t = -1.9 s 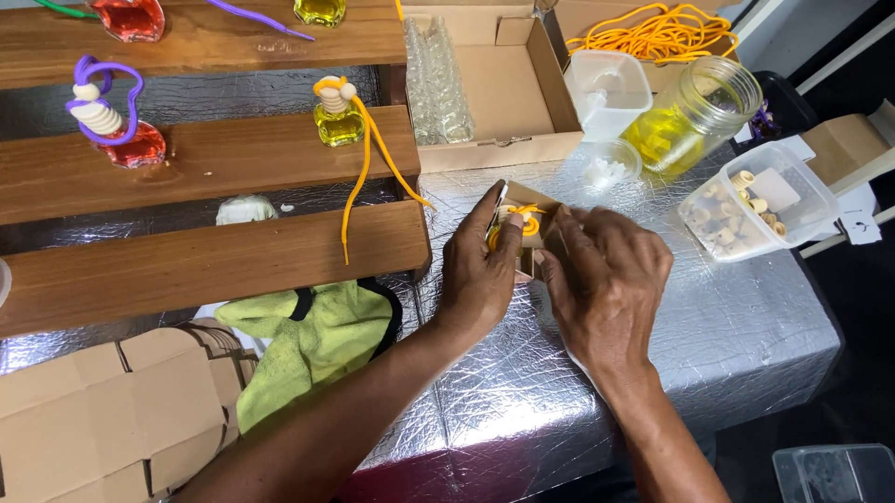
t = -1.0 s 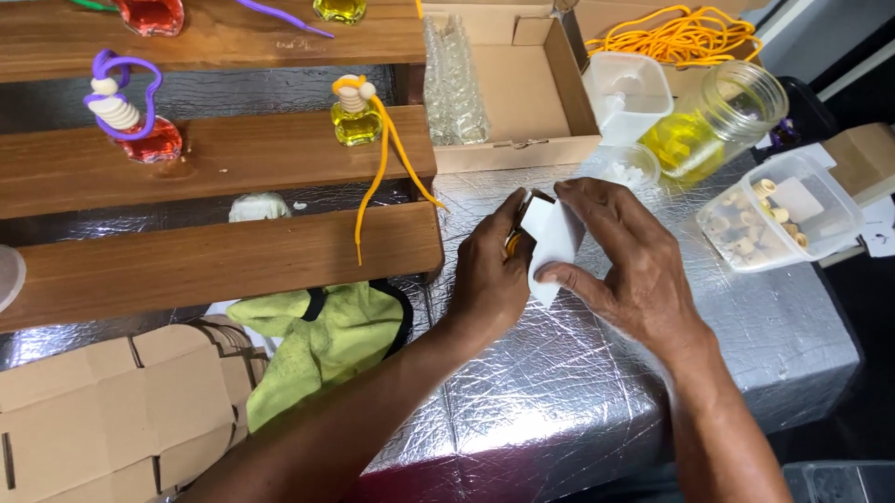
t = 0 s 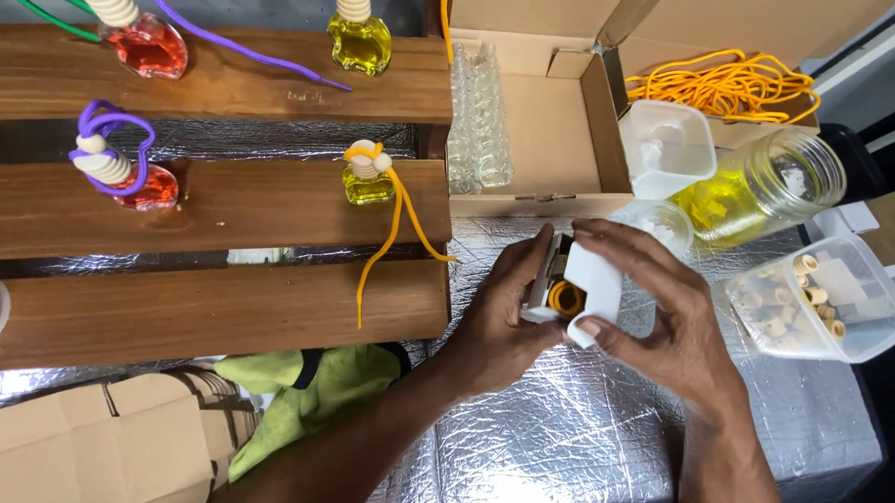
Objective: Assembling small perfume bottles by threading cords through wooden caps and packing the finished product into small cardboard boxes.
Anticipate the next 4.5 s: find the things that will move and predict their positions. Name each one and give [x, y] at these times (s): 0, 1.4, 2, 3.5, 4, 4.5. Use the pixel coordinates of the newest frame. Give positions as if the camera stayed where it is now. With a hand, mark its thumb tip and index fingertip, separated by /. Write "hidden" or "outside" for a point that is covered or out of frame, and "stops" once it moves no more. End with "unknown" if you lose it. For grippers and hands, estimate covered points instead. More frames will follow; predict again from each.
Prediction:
small white cardboard box: [576, 285] [553, 291] [560, 295] stops
left hand: [573, 331]/[553, 228] [561, 337]/[543, 242] [561, 339]/[556, 246] [564, 338]/[551, 241] [568, 337]/[557, 250] [566, 335]/[554, 247]
right hand: [577, 323]/[581, 239] [559, 296]/[557, 265] [563, 298]/[558, 253] [563, 308]/[561, 264] [569, 313]/[573, 275] [561, 304]/[555, 277]

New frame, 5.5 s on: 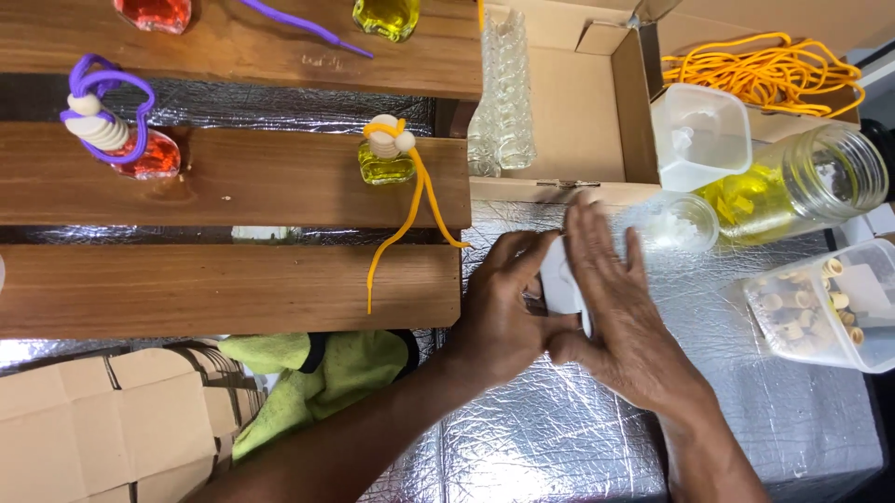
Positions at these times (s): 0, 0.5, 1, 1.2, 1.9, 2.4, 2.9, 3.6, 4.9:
small white cardboard box: [562, 282] [591, 285] [592, 296] [597, 292] [608, 290] [620, 292] [625, 289] [588, 289] [600, 278]
small perfume bottle with orange cord: hidden hidden hidden [593, 294] [593, 288] [603, 288] [603, 286] [587, 294] [584, 279]
left hand: [573, 322]/[560, 230] [593, 330]/[575, 234] [584, 337]/[587, 248] [584, 339]/[577, 241] [584, 336]/[577, 243] [577, 335]/[559, 242] [578, 330]/[547, 236] [571, 328]/[561, 241] [583, 322]/[557, 237]
right hand: [568, 358]/[594, 212] [585, 345]/[594, 228] [584, 350]/[580, 232] [606, 343]/[609, 226] [637, 363]/[633, 248] [687, 362]/[663, 225] [722, 347]/[681, 218] [617, 341]/[616, 235] [636, 301]/[653, 204]

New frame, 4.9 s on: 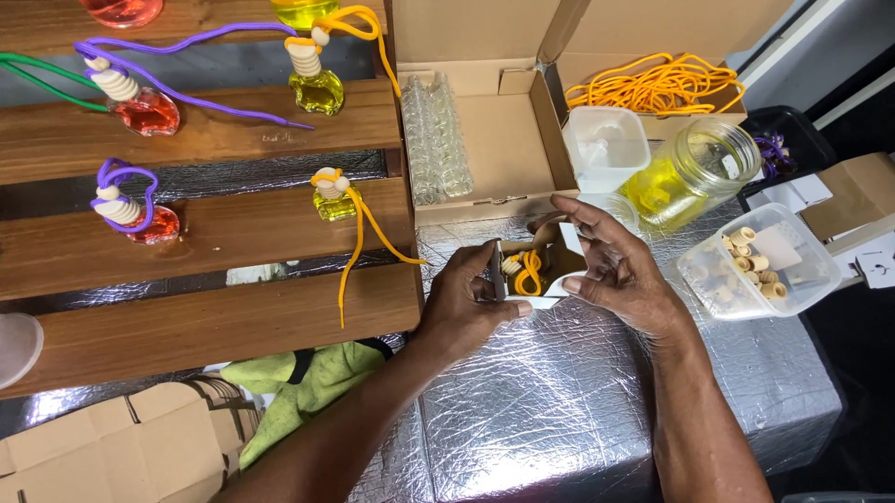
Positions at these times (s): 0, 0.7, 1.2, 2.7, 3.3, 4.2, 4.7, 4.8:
small white cardboard box: [537, 270] [525, 275] [520, 276] [510, 280] [528, 265] [520, 260] [529, 262] [577, 246]
left hand: [530, 309]/[501, 243] [527, 316]/[501, 243] [530, 309]/[504, 238] [532, 312]/[499, 237] [535, 294]/[502, 238] [512, 261]/[501, 247] [523, 273]/[509, 245] [529, 286]/[510, 244]
right hand: [567, 283]/[563, 201] [545, 310]/[530, 232] [519, 308]/[509, 231] [494, 339]/[507, 215] [532, 270]/[536, 220] [534, 277]/[531, 232] [546, 281]/[543, 226] [600, 263]/[602, 207]

